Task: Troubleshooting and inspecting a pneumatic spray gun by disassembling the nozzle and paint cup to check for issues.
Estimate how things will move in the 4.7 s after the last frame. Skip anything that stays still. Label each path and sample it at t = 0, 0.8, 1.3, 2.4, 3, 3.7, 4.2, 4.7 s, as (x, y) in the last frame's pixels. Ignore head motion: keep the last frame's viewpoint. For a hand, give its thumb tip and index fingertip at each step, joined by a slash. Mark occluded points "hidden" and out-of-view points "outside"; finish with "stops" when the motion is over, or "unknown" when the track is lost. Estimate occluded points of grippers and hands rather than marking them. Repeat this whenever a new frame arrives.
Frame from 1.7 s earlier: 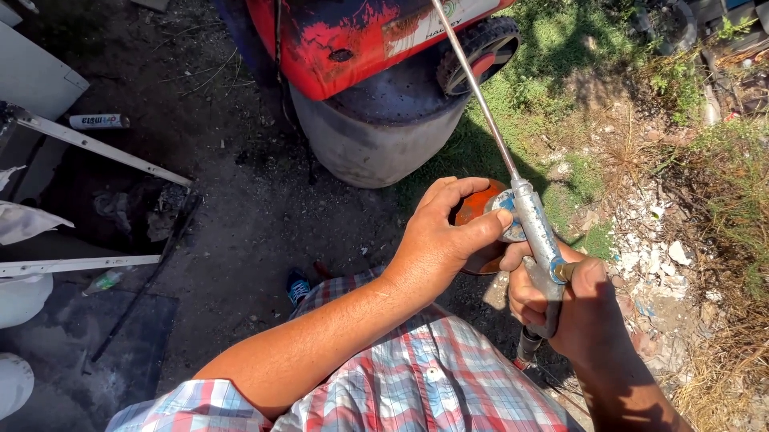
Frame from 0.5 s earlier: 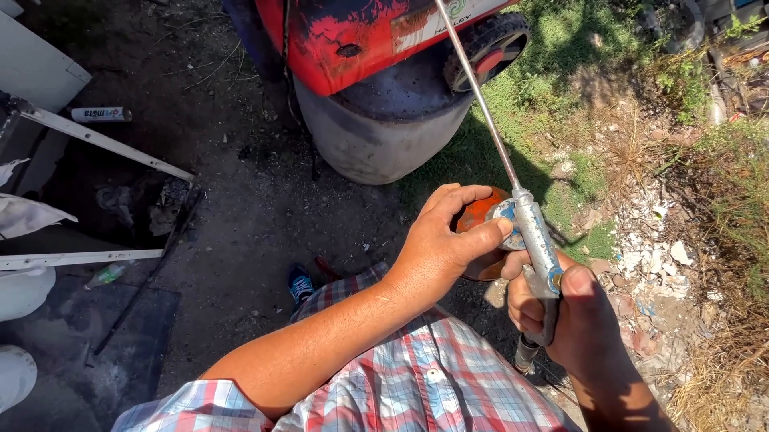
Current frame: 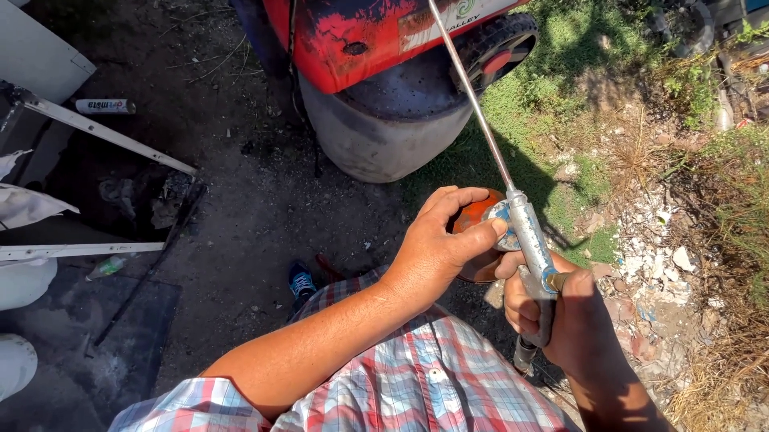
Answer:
metal spray gun with orange cup: (512, 226) (476, 233) (482, 238) (502, 219) (489, 197) (449, 231) (461, 247) (534, 209)
left hand: (498, 224)/(491, 200) (459, 226)/(458, 210) (468, 235)/(463, 216) (494, 218)/(484, 197) (476, 195)/(472, 176) (431, 210)/(438, 202) (442, 224)/(459, 212) (527, 196)/(522, 180)
right hand: (585, 273)/(503, 278) (530, 260)/(475, 278) (531, 265)/(482, 281) (575, 259)/(496, 266) (549, 238)/(479, 248) (495, 293)/(435, 283) (495, 314)/(446, 302) (587, 272)/(517, 261)

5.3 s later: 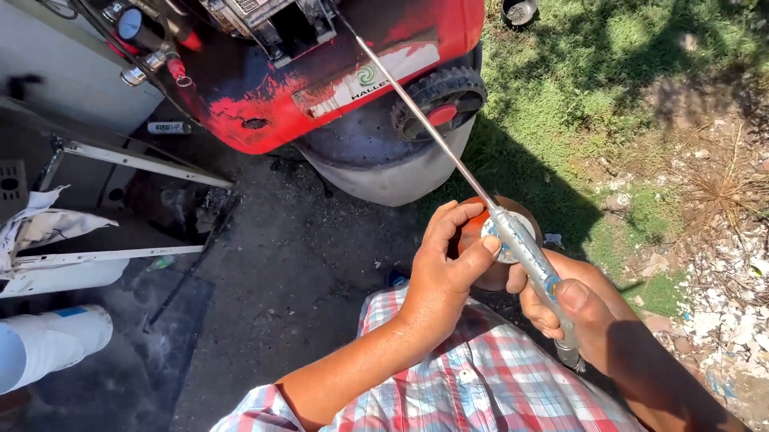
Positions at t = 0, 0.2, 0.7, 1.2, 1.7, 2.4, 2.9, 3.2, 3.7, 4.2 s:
metal spray gun with orange cup: (509, 236) (522, 211) (577, 153) (586, 144) (570, 149) (553, 147) (555, 148) (554, 145) (559, 152) (553, 159)
left hand: (491, 240)/(485, 208) (506, 220)/(497, 189) (567, 163)/(536, 139) (575, 151)/(550, 128) (553, 157)/(532, 137) (534, 155)/(517, 135) (535, 155)/(518, 131) (535, 150)/(521, 128) (539, 157)/(529, 128) (531, 167)/(520, 138)
right hand: (561, 280)/(511, 294) (577, 250)/(529, 272) (663, 170)/(590, 207) (669, 157)/(602, 193) (663, 162)/(586, 197) (654, 157)/(570, 198) (683, 152)/(569, 198) (676, 150)/(568, 195) (673, 176)/(575, 203) (656, 183)/(571, 209)

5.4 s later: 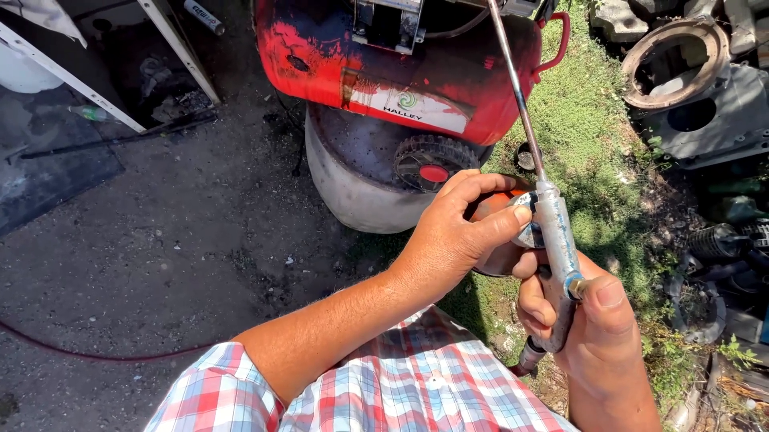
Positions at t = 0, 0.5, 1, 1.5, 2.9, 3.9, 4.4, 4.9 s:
metal spray gun with orange cup: (538, 222) (535, 217) (535, 212) (533, 210) (538, 209) (525, 258) (531, 279) (512, 264)
left hand: (522, 212)/(521, 188) (517, 206)/(521, 184) (515, 202)/(515, 180) (515, 199)/(514, 179) (498, 171)/(499, 161) (446, 218)/(451, 208) (451, 234)/(464, 226) (447, 221)/(469, 233)
right hand: (600, 285)/(518, 270) (615, 285)/(513, 266) (610, 278)/(512, 260) (585, 271)/(512, 260) (656, 268)/(524, 279) (639, 297)/(526, 294) (642, 326)/(533, 312) (587, 306)/(526, 312)

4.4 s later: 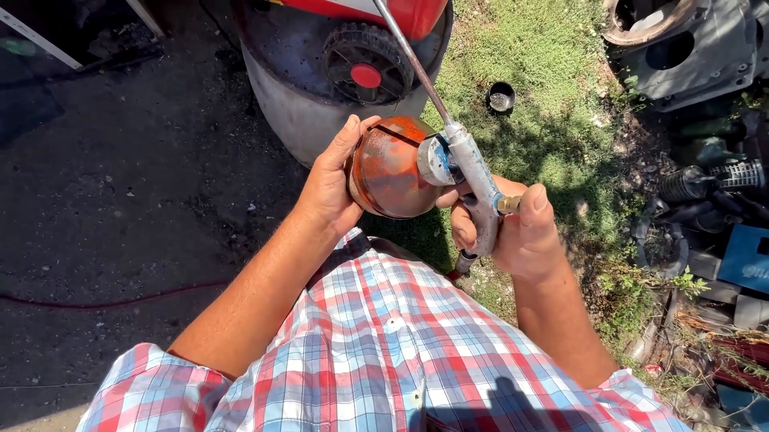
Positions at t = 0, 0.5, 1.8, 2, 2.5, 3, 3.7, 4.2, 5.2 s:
metal spray gun with orange cup: (440, 161) (425, 151) (337, 87) (340, 89) (310, 98) (272, 79) (256, 74) (242, 70) (248, 73)
left hand: (356, 117)/(379, 116) (358, 109)/(386, 126) (290, 47)/(322, 83) (279, 54)/(320, 78) (264, 63)/(299, 80) (242, 41)/(276, 55) (234, 33)/(264, 52) (223, 31)/(249, 52) (226, 33)/(253, 51)
right hand: (537, 188)/(442, 197) (492, 181)/(440, 203) (373, 97)/(323, 137) (381, 105)/(326, 142) (346, 129)/(287, 146) (289, 121)/(237, 127) (244, 97)/(207, 121) (234, 99)/(197, 119) (233, 92)/(202, 120)

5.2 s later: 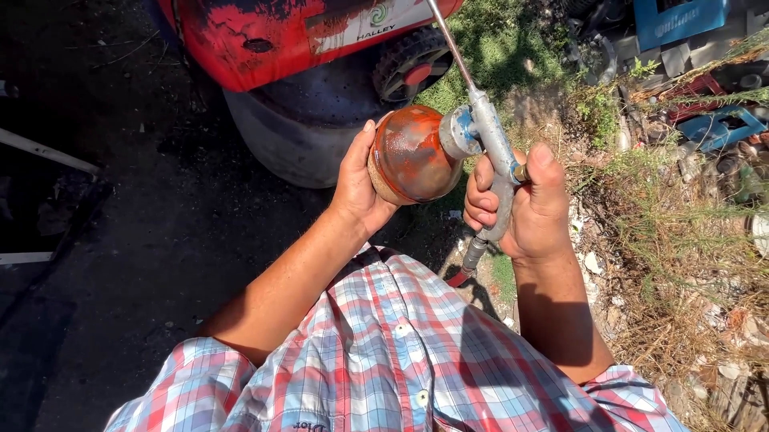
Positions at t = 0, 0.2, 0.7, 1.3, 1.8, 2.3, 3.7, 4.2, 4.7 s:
metal spray gun with orange cup: (461, 132) (458, 131) (458, 132) (453, 144) (401, 202) (394, 233) outside hidden hidden
red air hose: (458, 278) (458, 278) (458, 278) (477, 275) (462, 253) (440, 266) (180, 247) (55, 227) (3, 194)
left hand: (373, 116)/(394, 115) (374, 119)/(395, 118) (370, 119)/(391, 115) (360, 149)/(372, 121) (417, 154)/(417, 178) (385, 190)/(387, 202) outside unknown
right hand: (541, 147)/(479, 185) (545, 145)/(474, 182) (544, 147)/(474, 182) (506, 236)/(460, 208) (459, 267)/(426, 249) (439, 276)/(431, 268) (175, 291)/(171, 290) outside outside

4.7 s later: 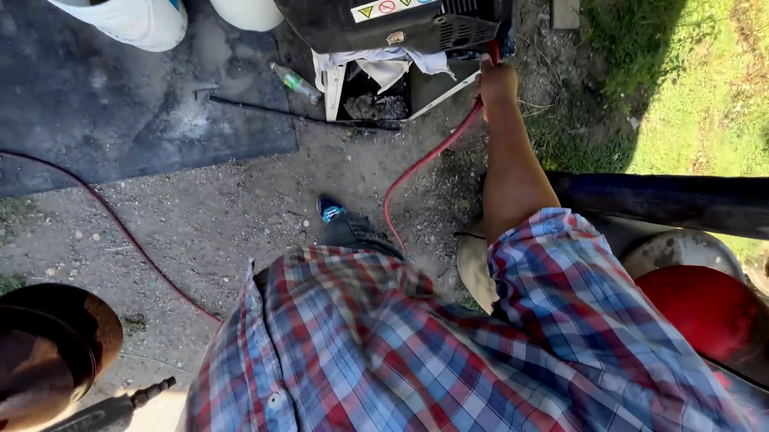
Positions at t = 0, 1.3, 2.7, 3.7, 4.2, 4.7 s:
right hand: (483, 57)/(477, 71) outside unknown

